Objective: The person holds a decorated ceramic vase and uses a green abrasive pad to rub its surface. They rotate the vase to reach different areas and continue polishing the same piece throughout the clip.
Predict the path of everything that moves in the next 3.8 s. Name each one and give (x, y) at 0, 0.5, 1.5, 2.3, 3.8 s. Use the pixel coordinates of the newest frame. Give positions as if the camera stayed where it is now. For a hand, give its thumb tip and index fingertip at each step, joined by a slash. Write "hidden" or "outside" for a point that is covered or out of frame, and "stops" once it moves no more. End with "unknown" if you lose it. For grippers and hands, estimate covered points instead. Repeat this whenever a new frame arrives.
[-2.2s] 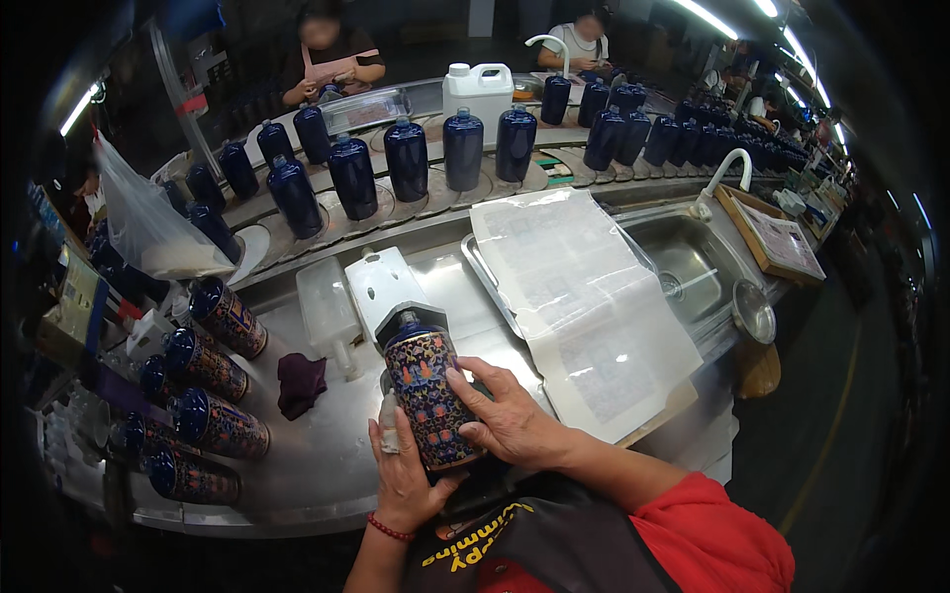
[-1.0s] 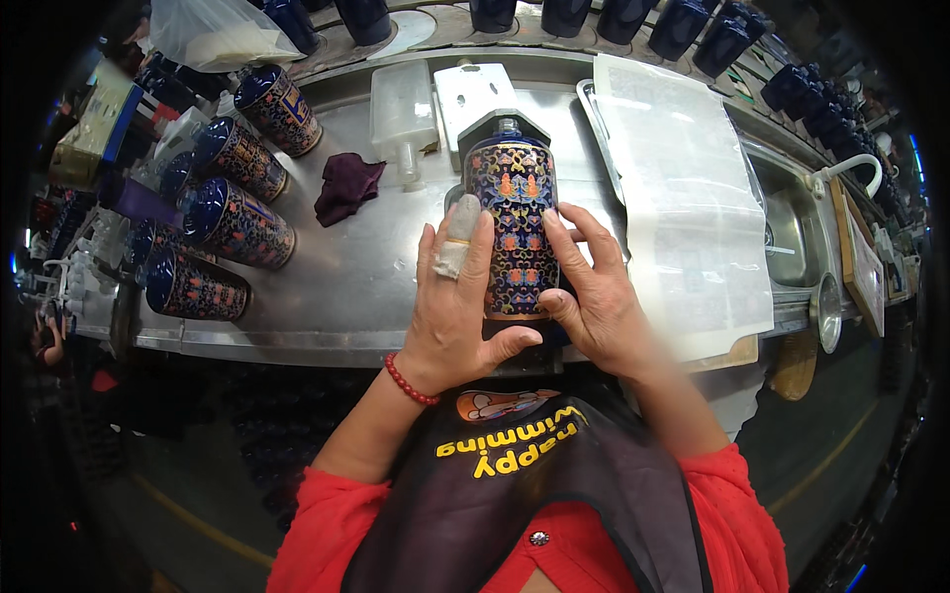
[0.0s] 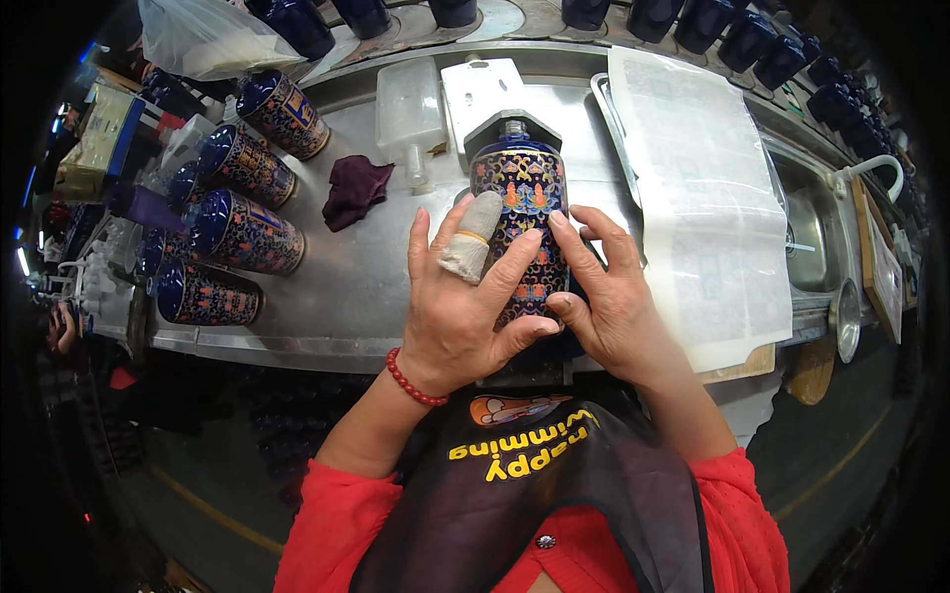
left hand: (558, 332)/(532, 230) (571, 324)/(533, 225) (543, 315)/(507, 227) (563, 317)/(527, 232) (552, 304)/(517, 237)
right hand: (544, 298)/(555, 217) (549, 297)/(554, 217) (546, 291)/(540, 224) (548, 287)/(546, 218) (555, 226)/(559, 199)

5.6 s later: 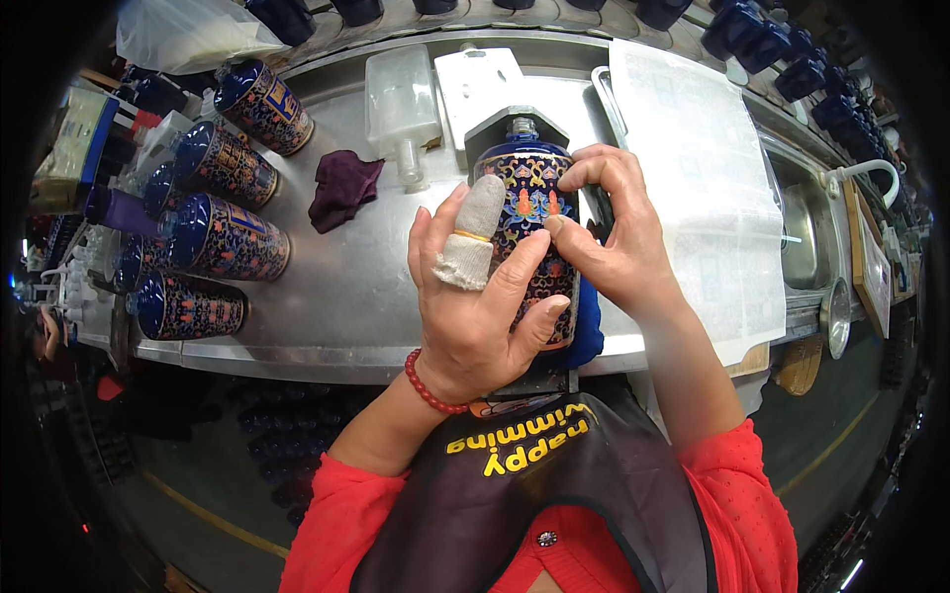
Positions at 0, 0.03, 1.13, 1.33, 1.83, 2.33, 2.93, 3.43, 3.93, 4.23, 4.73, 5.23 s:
left hand: (564, 303)/(541, 229) (564, 303)/(542, 230) (579, 309)/(540, 229) (575, 312)/(540, 233) (546, 289)/(531, 236) (526, 299)/(511, 234) (552, 327)/(517, 239) (551, 316)/(522, 230) (547, 317)/(519, 232) (540, 313)/(515, 233) (509, 275)/(528, 234) (511, 285)/(536, 244)
right hand: (554, 227)/(567, 187) (554, 227)/(566, 188) (552, 225)/(566, 188) (553, 227)/(565, 187) (562, 228)/(574, 183) (556, 262)/(570, 212) (551, 306)/(550, 248) (550, 303)/(555, 240) (554, 307)/(558, 242) (555, 306)/(559, 239) (564, 217)/(569, 182) (554, 215)/(564, 174)

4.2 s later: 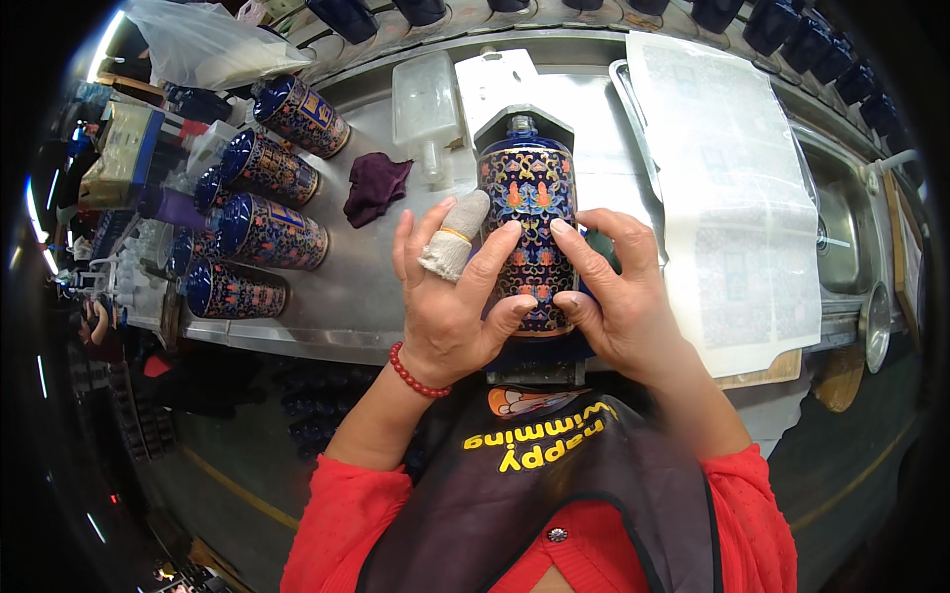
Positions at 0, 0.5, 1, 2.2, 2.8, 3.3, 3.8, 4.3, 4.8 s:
left hand: (537, 301)/(514, 225) (510, 265)/(524, 225) (515, 275)/(534, 235) (512, 269)/(528, 232) (509, 258)/(527, 230) (510, 262)/(524, 226) (519, 273)/(521, 224) (541, 292)/(522, 228) (550, 305)/(519, 223)
right hand: (558, 296)/(556, 230) (562, 208)/(565, 175) (554, 207)/(562, 167) (549, 210)/(564, 161) (551, 211)/(563, 162) (551, 210)/(563, 160) (564, 209)/(569, 166) (562, 278)/(547, 224) (564, 279)/(547, 224)

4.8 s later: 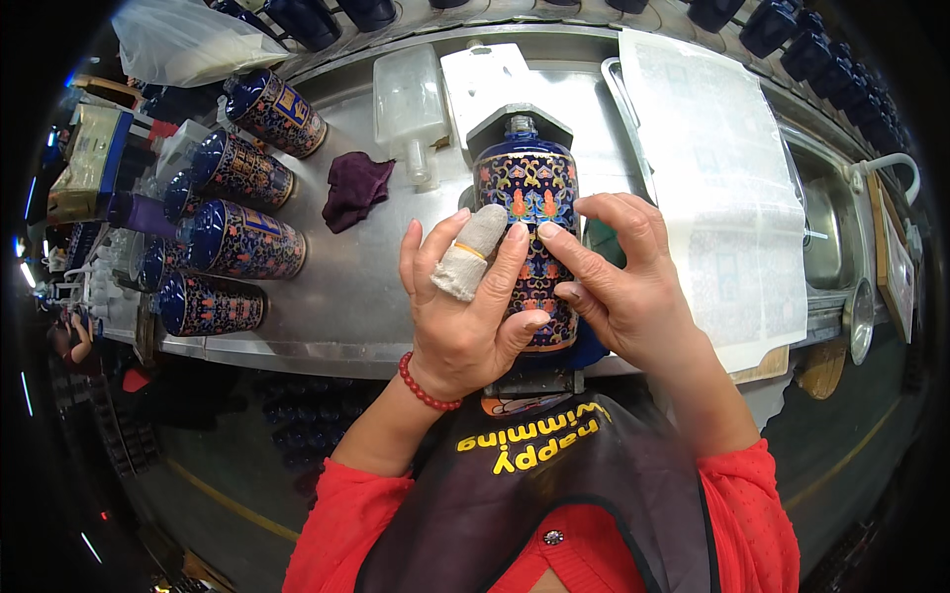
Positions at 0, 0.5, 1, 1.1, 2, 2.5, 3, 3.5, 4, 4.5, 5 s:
dark blue ceramic vase with floral pattern: (527, 239) (527, 237) (525, 237) (527, 237) (533, 235) (510, 221) (507, 218) (491, 200) (480, 199) (537, 220) (529, 241)
green abrasive pad: (601, 240) (601, 240) (601, 240) (601, 240) (601, 240) hidden hidden hidden hidden hidden (735, 405)
left hand: (554, 318)/(518, 230) (572, 330)/(519, 212) (557, 308)/(509, 192) (553, 306)/(510, 191) (551, 263)/(510, 161) (531, 318)/(480, 192) (537, 363)/(499, 244) (530, 381)/(487, 260) (509, 324)/(448, 249) (566, 385)/(531, 305) (629, 396)/(610, 327)
right hand: (564, 288)/(551, 233) (561, 273)/(551, 212) (559, 253)/(551, 184) (562, 243)/(555, 170) (556, 233)/(554, 163) (540, 270)/(555, 187) (531, 319)/(545, 246) (510, 340)/(535, 269) (558, 359)/(567, 323) (619, 401)/(630, 378) (693, 411)/(717, 371)

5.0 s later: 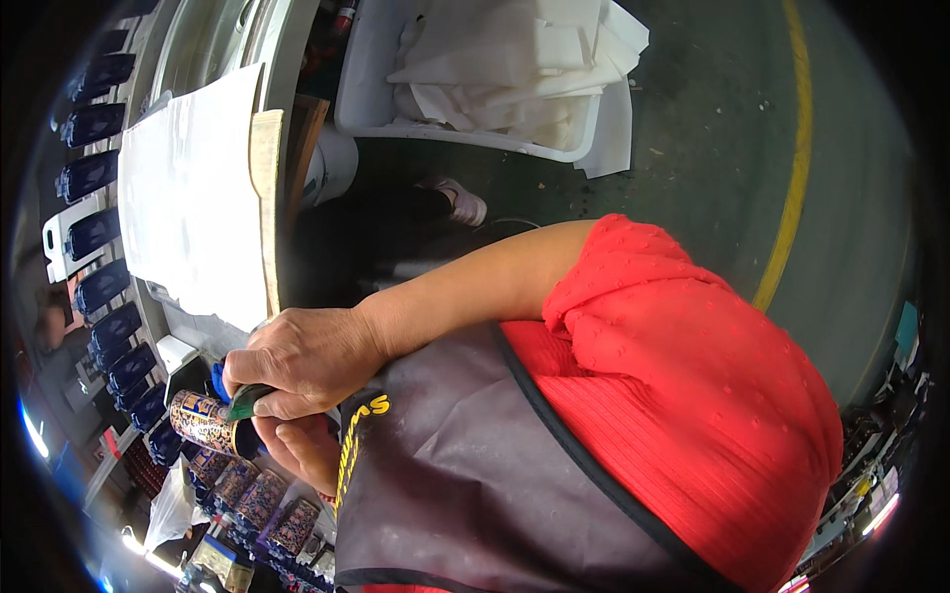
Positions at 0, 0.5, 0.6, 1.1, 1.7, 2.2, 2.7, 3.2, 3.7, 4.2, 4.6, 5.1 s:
green abrasive pad: (248, 400) (297, 437) (300, 445) (292, 422) (269, 407) (269, 403) stops
left hand: (279, 433)/(261, 391) (316, 426)/(297, 398) (321, 431)/(301, 407) (319, 471)/(300, 461) (289, 461)/(268, 461) (301, 437)/(269, 440) (306, 435)/(269, 438) (298, 452)/(259, 452) (311, 448)/(259, 438) (280, 465)/(226, 443) (266, 462)/(216, 439) (258, 451)/(214, 433)
right hand: (273, 414)/(241, 382) (312, 439)/(294, 418) (313, 446)/(296, 426) (288, 419)/(276, 398) (262, 411)/(250, 393) (282, 400)/(252, 432) (295, 404)/(262, 431) (293, 403)/(262, 429) (294, 400)/(261, 429) (301, 394)/(263, 428) (299, 402)/(264, 428) (304, 395)/(264, 427)

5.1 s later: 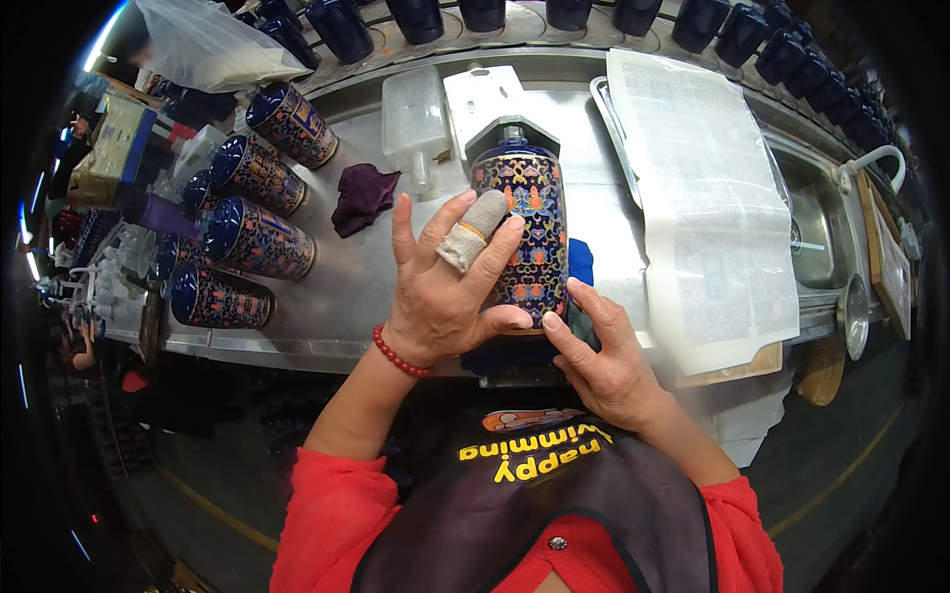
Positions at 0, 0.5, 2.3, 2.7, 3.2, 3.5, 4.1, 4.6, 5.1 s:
right hand: (566, 357)/(542, 318) (563, 361)/(544, 319) (543, 220)/(551, 191) (541, 221)/(550, 190) (540, 228)/(550, 191) (543, 226)/(549, 190) (547, 208)/(555, 188) (538, 204)/(552, 181) (535, 198)/(550, 178)

